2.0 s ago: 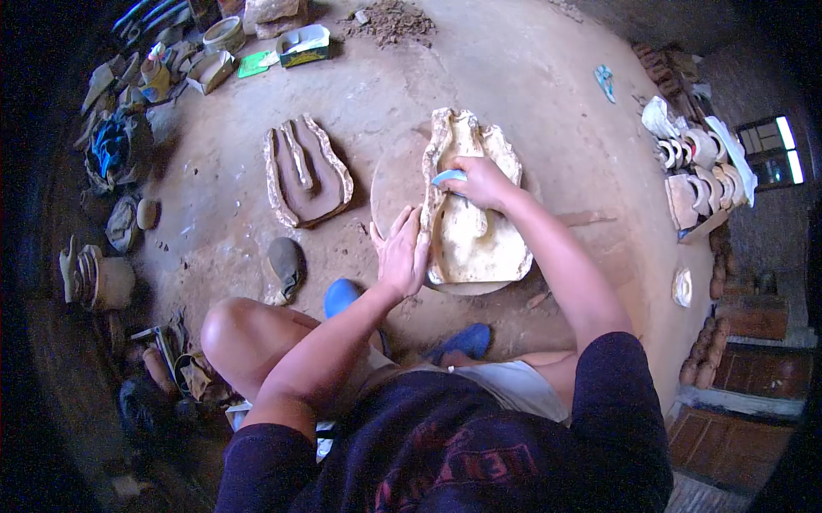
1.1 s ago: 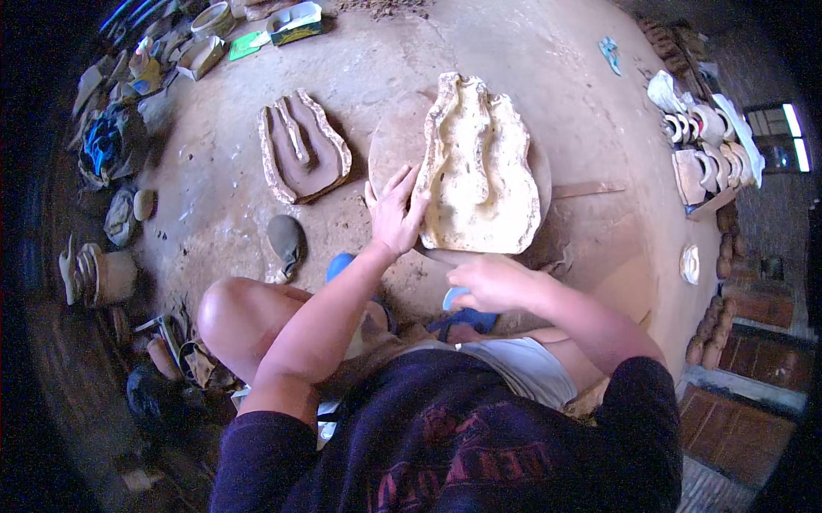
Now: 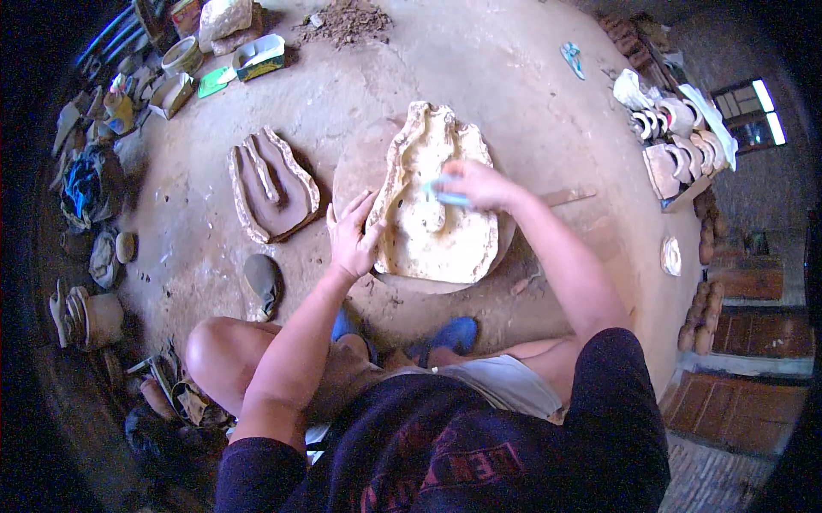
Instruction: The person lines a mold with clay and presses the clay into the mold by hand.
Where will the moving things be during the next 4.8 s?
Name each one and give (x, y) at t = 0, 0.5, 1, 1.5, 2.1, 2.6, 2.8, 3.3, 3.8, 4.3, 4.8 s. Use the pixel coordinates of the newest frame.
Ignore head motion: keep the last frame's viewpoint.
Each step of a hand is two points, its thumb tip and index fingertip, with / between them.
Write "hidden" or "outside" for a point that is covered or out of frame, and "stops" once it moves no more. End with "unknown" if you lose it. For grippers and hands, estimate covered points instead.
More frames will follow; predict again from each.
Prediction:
light blue scraper: (447, 194) (459, 135) (422, 156) (428, 220) (502, 226) (499, 185) (478, 199) (486, 312) (591, 417) (582, 375) (593, 355)
left hand: (384, 224)/(377, 191) (385, 223)/(375, 190) (386, 223)/(378, 192) (375, 217)/(378, 197) (380, 212)/(376, 192) (366, 182)/(367, 172) (358, 186)/(360, 176) (358, 196)/(355, 191) unknown
right hand: (436, 190)/(447, 188) (451, 135)/(459, 129) (417, 167)/(420, 161) (431, 231)/(426, 222) (493, 238)/(492, 220) (502, 191)/(506, 191) (476, 207)/(484, 205) (500, 333)/(500, 327) (595, 420)/(597, 418) (589, 384)/(590, 381) (600, 360)/(600, 360)

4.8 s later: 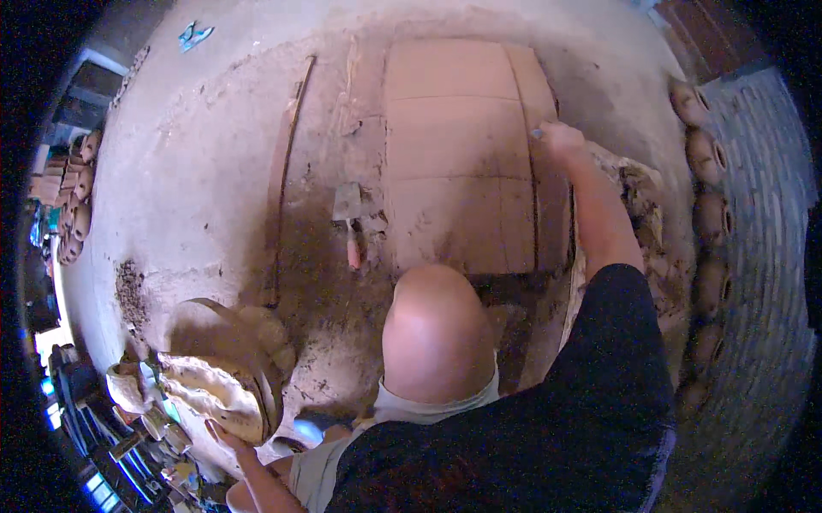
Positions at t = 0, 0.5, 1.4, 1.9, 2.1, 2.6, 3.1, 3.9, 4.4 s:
cream plaster mold: hidden hidden (211, 386) (218, 369) (219, 374) (225, 360) (226, 363) (220, 382) (212, 365)
light blue scraper: (538, 132) (535, 136) (468, 212) stops
long brown clay strip: (551, 205) (551, 205) (549, 206) (552, 200) (542, 205) (566, 180) (364, 220) (191, 421) (234, 399)
right hand: (543, 137)/(545, 134) (547, 138)/(545, 134) (557, 242)/(568, 239) (558, 238)/(557, 244) (553, 238)/(560, 234) (605, 157)/(608, 160) (363, 170)/(379, 155) (173, 431)/(169, 419) (199, 374)/(195, 353)

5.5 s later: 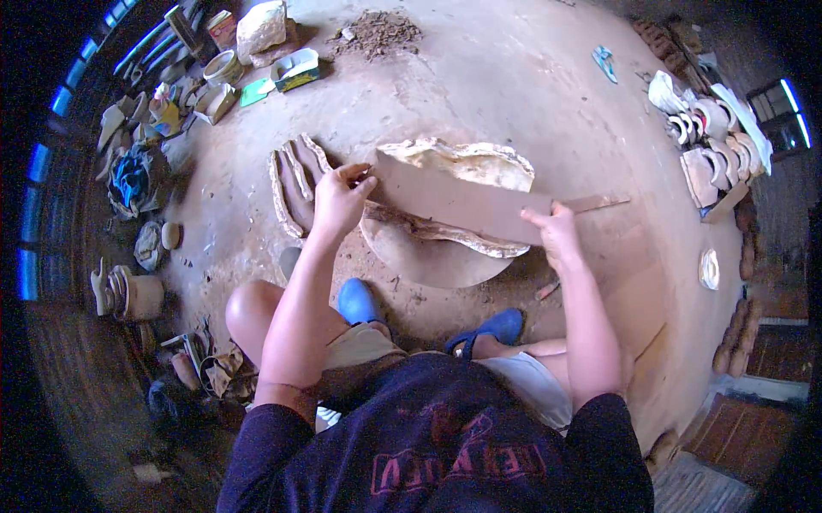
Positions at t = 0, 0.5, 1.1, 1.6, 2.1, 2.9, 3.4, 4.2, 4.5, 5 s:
cream plaster mold: (456, 173) (456, 173) (458, 184) (457, 197) (460, 199) (459, 192) (473, 194) (448, 200) stops
long brown clay strip: (456, 200) (449, 210) (438, 201) (419, 183) (434, 185) (425, 180) (420, 186) (422, 189) (420, 188) (423, 197)
round turntable: (439, 241) (439, 241) (439, 241) (434, 213) (442, 207) (440, 203) (434, 205) (436, 217) stops
left hand: (372, 179)/(369, 165) (379, 184)/(360, 169) (368, 163)/(333, 157) (414, 227)/(385, 201) (418, 215)/(391, 186) (420, 211)/(389, 187) (413, 196)/(382, 176) (402, 183)/(383, 163) (401, 186)/(382, 167) (405, 201)/(380, 182)
right hand: (523, 214)/(526, 205) (504, 227)/(525, 213) (501, 201)/(535, 171) (449, 187)/(432, 222) (476, 230)/(451, 253) (501, 221)/(455, 231) (452, 149)/(434, 171) (431, 100)/(412, 128) (428, 72)/(409, 104) (386, 98)/(381, 129)

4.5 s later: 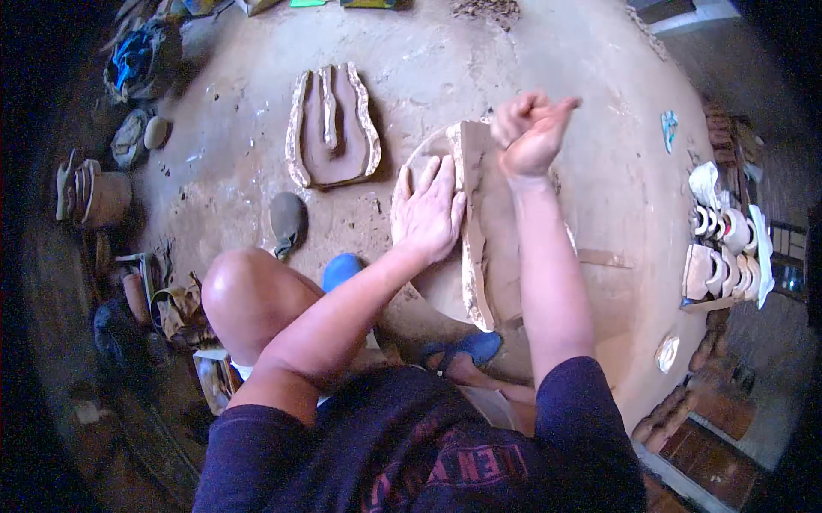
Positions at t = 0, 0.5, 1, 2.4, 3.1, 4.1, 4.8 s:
cream plaster mold: (495, 224) (500, 228) (507, 219) (509, 219) (508, 215) stops
long brown clay strip: (492, 221) (487, 229) (506, 258) (536, 222) (538, 214) (535, 208) (529, 196)
round turntable: (473, 231) (475, 231) (487, 251) (498, 234) stops
left hand: (460, 194)/(446, 158) (456, 212)/(436, 175) (390, 203)/(392, 198) (481, 298)/(471, 280) (488, 301)/(478, 276) (496, 301)/(481, 284) (468, 225)/(429, 173)
right hand: (575, 96)/(527, 113) (503, 89)/(474, 120) (478, 287)/(476, 276) (524, 315)/(540, 305) (525, 290)/(533, 291) (537, 281)/(536, 278) (545, 252)/(564, 258)

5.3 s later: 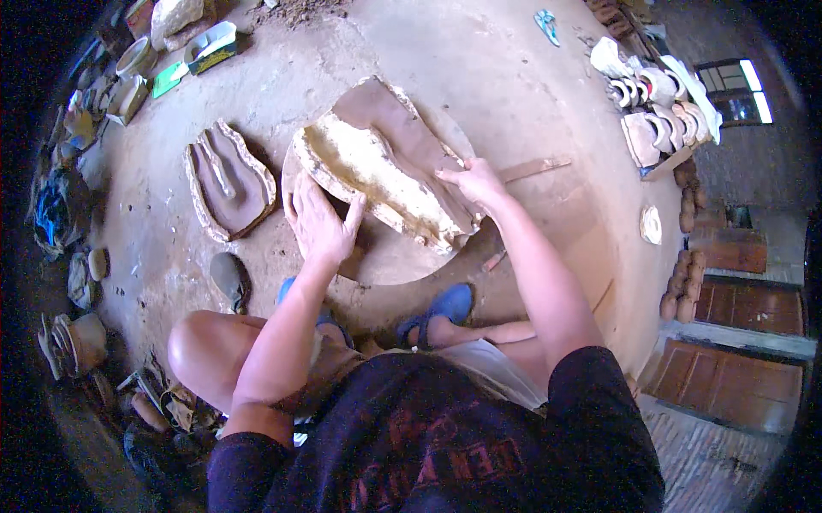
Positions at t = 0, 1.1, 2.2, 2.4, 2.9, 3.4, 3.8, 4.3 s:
long brown clay strip: (411, 144) (415, 147) (428, 150) (417, 153) (434, 157) (430, 161) (435, 166) (433, 169)
left hand: (361, 198)/(307, 171) (364, 195)/(312, 165) (368, 189)/(315, 158) (360, 195)/(307, 164) (366, 187)/(318, 150) (361, 184)/(317, 142) (360, 181)/(317, 139) (362, 177)/(322, 135)
right hand: (439, 174)/(453, 170) (423, 159)/(452, 147) (403, 111)/(419, 112) (394, 113)/(419, 110) (386, 90)/(410, 93) (365, 66)/(400, 48) (409, 49)/(378, 74) (418, 103)/(408, 89)

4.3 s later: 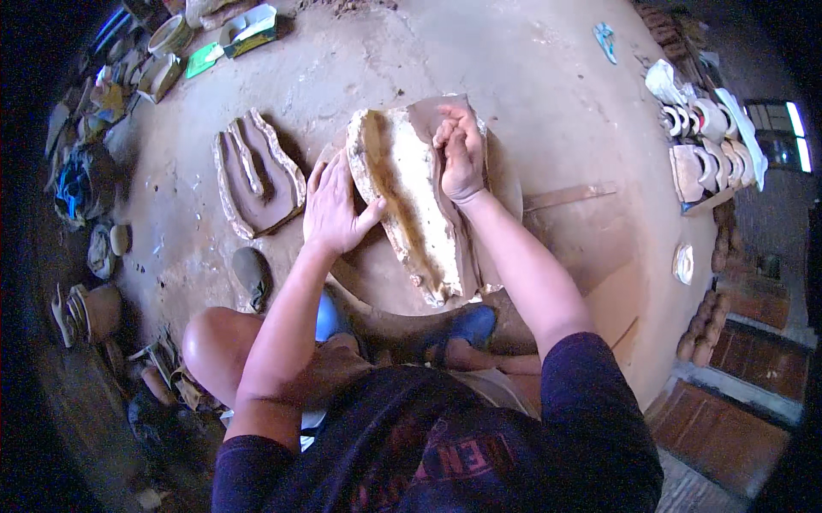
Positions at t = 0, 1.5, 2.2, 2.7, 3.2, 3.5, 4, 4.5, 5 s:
cream plaster mold: (426, 199) (426, 205) (431, 216) (422, 210) (418, 205) (413, 200) (412, 220) (428, 213) (422, 207)
long brown clay strip: (465, 205) (464, 204) (442, 238) (427, 239) (410, 244) (384, 235) (410, 244) (412, 220) (407, 204)
round turntable: (421, 215) (417, 222) (409, 223) (410, 218) (410, 217) (405, 221) (405, 224) (413, 216) (408, 211)
left hand: (388, 201)/(349, 148) (376, 189)/(348, 146) (382, 283)/(331, 233) (373, 268)/(320, 213) (341, 250)/(330, 257) (328, 229)/(318, 236) (324, 198)/(320, 179) (366, 207)/(349, 179) (371, 212)/(349, 184)
right hand: (456, 131)/(447, 107) (564, 215)/(530, 213) (484, 272)/(486, 268) (445, 278)/(449, 269) (423, 272)/(429, 261) (377, 247)/(353, 229) (380, 204)/(358, 186) (399, 165)/(368, 139) (412, 225)/(402, 184)

